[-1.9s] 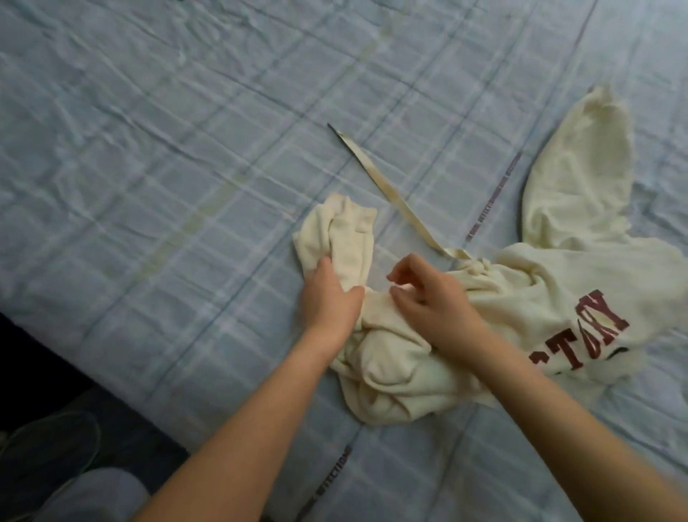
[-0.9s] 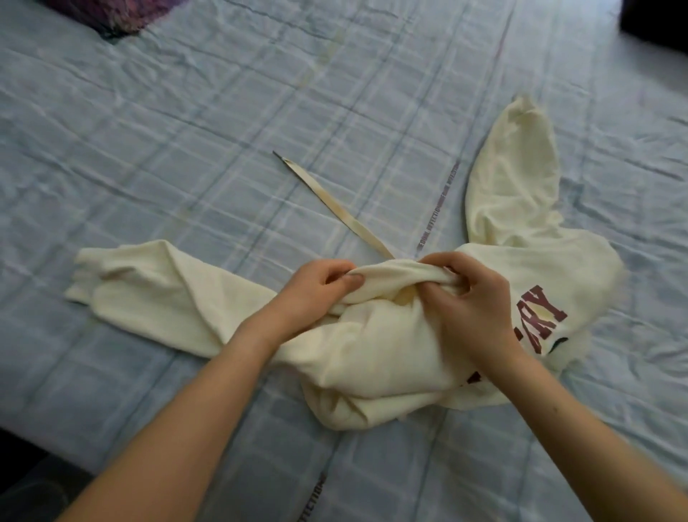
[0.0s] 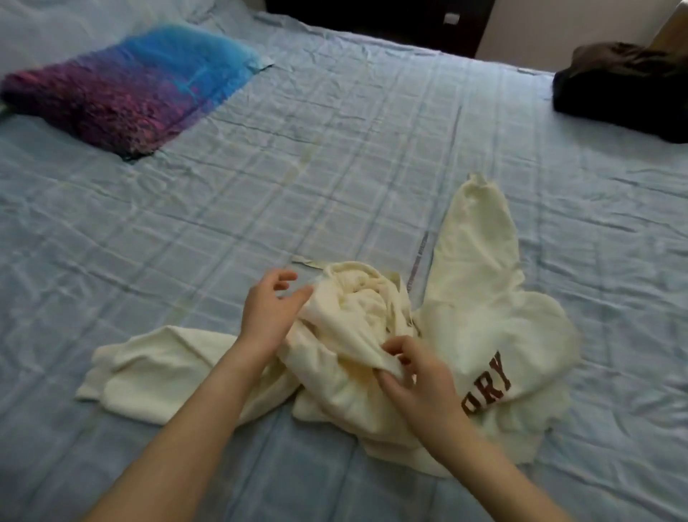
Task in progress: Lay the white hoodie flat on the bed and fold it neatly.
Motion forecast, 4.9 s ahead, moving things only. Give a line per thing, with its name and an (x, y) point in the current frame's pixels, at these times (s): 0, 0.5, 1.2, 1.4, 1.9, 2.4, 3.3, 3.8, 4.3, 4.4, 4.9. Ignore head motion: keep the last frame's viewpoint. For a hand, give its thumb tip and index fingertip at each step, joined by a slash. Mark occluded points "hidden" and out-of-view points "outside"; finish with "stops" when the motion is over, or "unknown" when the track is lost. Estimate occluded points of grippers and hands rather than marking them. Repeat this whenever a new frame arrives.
cream white printed hoodie: (414, 355) (383, 370) (385, 325) (398, 286) (387, 275) (404, 290) (429, 303) (415, 308) (417, 313) (423, 319) (449, 384)
left hand: (313, 285)/(302, 279) (327, 287)/(332, 285) (316, 223)/(317, 203) (317, 150)/(315, 136) (370, 243)/(363, 224) (393, 288)/(387, 263) (430, 414)/(419, 403) (366, 446)/(337, 416) (378, 429)/(361, 393) (374, 428)/(360, 395) outside/(340, 501)
right hand: (380, 370)/(381, 353) (409, 311)/(395, 290) (414, 244)/(395, 229) (426, 172)/(408, 160) (389, 233)/(392, 216) (435, 295)/(436, 269) (507, 413)/(505, 403) (494, 448)/(509, 416) (511, 436)/(514, 409) (515, 437)/(517, 412) outside

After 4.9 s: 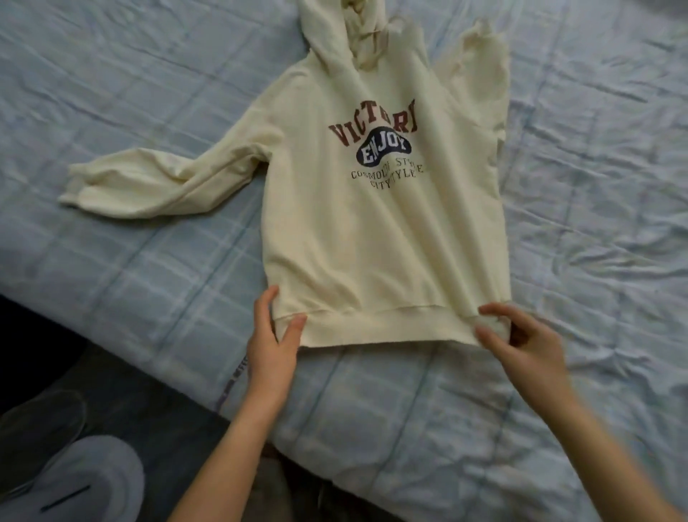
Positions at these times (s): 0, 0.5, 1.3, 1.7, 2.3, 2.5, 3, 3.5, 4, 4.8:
cream white printed hoodie: (382, 183) (386, 192) (388, 237) (386, 235) (355, 212) (327, 200) (290, 182) (303, 192) (363, 221) (363, 221)
left hand: (302, 314)/(279, 285) (319, 318)/(309, 286) (303, 390)/(287, 345) (355, 317)/(355, 282) (203, 201)/(207, 182) (107, 183)/(88, 161) (58, 170)/(44, 165) (90, 186)/(85, 156) (129, 187)/(131, 161) (401, 132)/(407, 104)
right hand: (476, 331)/(479, 313) (462, 307)/(490, 263) (483, 381)/(499, 354) (391, 307)/(394, 275) (293, 210)/(298, 179) (228, 171)/(230, 147) (128, 190)/(138, 166) (121, 182)/(127, 158) (165, 164)/(170, 142) (439, 160)/(450, 133)

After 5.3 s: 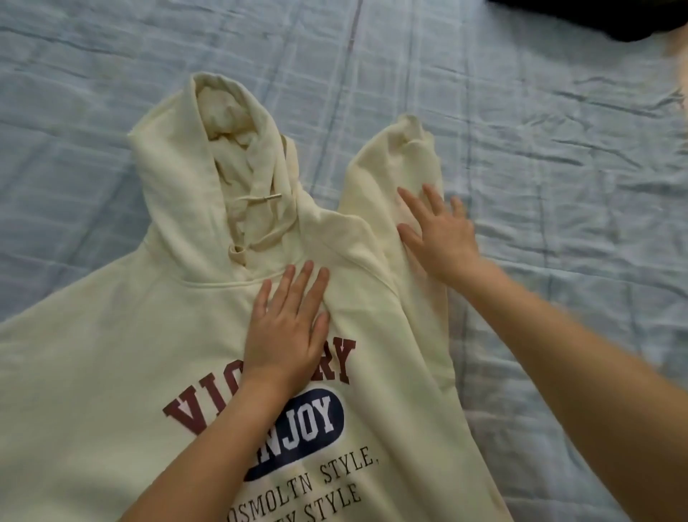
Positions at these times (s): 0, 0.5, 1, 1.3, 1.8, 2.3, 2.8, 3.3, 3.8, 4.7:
cream white printed hoodie: (290, 398) (286, 381) (332, 348) (464, 362) (397, 322) (306, 399) (306, 399) (274, 362) (251, 353) (292, 507)
left hand: (322, 308)/(322, 268) (367, 181)/(369, 137) (479, 167)/(518, 148) (652, 204)/outside (595, 317)/(593, 284) (533, 308)/(530, 264) (278, 322)/(273, 279) (144, 164)/(113, 150) (136, 155)/(129, 107) (179, 298)/(162, 268)
right hand: (400, 227)/(403, 194) (418, 240)/(424, 197) (571, 257)/(607, 200) outside (616, 320)/(642, 290) (569, 328)/(574, 299) (371, 314)/(372, 276) (274, 153)/(271, 120) (274, 155)/(249, 97) (316, 248)/(317, 221)

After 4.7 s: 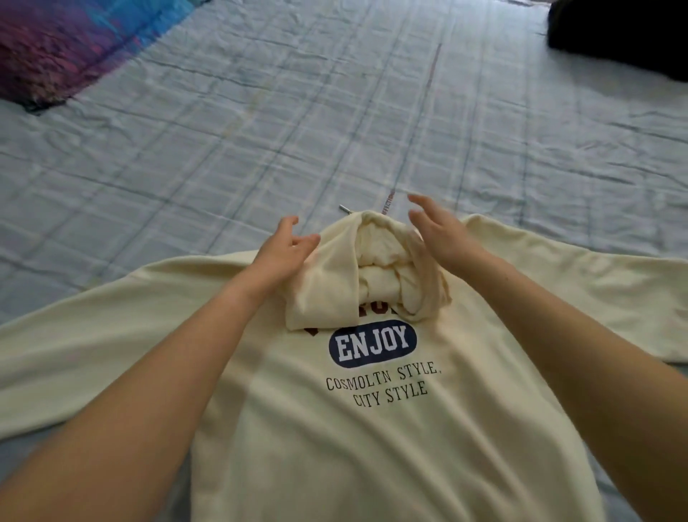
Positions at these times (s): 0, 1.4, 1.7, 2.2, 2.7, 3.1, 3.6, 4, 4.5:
cream white printed hoodie: (382, 377) (376, 379) (365, 387) (361, 379) (361, 379) (188, 335) (234, 352) (365, 398) (387, 403)
left hand: (318, 235)/(304, 219) (305, 263)/(285, 233) (347, 336)/(340, 302) (198, 357)/(202, 324) outside outside outside (205, 357)/(193, 306) (391, 361)/(396, 311)
right hand: (409, 211)/(408, 197) (419, 261)/(436, 230) (382, 326)/(380, 298) (274, 337)/(275, 303) (108, 358)/(115, 323) (114, 360)/(118, 323) (130, 340)/(135, 298) (367, 351)/(388, 315) (448, 385)/(465, 347)

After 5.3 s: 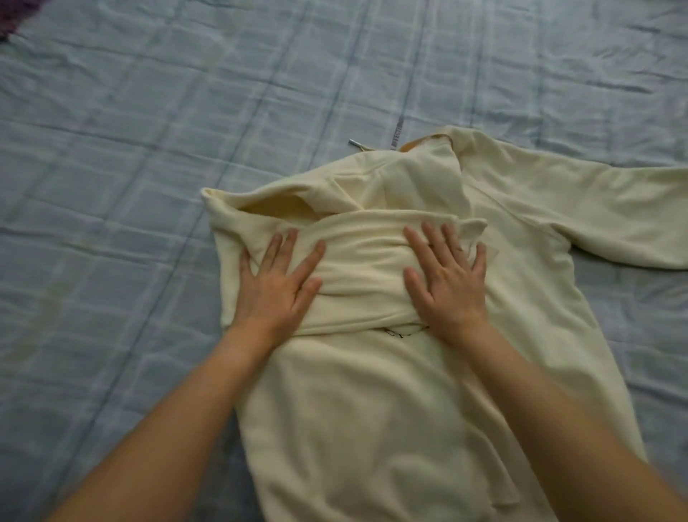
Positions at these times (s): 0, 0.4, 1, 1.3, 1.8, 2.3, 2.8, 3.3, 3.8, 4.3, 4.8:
cream white printed hoodie: (409, 339) (408, 311) (408, 311) (408, 311) (475, 245) (441, 255) (438, 291) (415, 319) (398, 327) (390, 322) (395, 313)
left hand: (318, 275)/(320, 240) (330, 275)/(331, 247) (624, 245)/(639, 213) (612, 240)/(616, 217) (608, 242)/(608, 224) (665, 187)/(686, 165) (563, 172)/(579, 144) (323, 178)/(320, 142) (280, 256)/(262, 255) (340, 262)/(336, 225) (341, 190)/(329, 148)
right hand: (410, 268)/(411, 230) (445, 270)/(442, 233) outside outside outside (649, 223)/outside (577, 216)/(592, 173) (369, 225)/(382, 163) (354, 276)/(346, 241) (375, 237)/(365, 203) (377, 193)/(359, 148)

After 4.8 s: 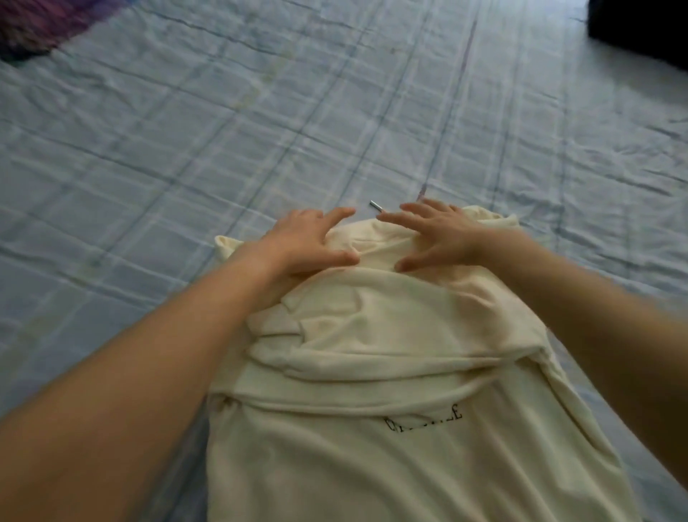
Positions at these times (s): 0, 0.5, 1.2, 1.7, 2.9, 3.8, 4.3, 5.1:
cream white printed hoodie: (398, 398) (402, 397) (401, 424) (409, 443) (391, 329) (386, 328) (385, 318) (345, 329)
left hand: (358, 259)/(352, 211) (335, 280)/(342, 237) outside/(348, 518) outside (269, 338)/(250, 314) (325, 311)/(318, 293) (267, 221)/(254, 233) (517, 332)/(517, 295)
right hand: (395, 266)/(382, 215) (407, 260)/(395, 222) outside/(572, 518) outside (494, 302)/(499, 266) (474, 269)/(450, 230) (529, 197)/(530, 196) (560, 333)/(555, 333)

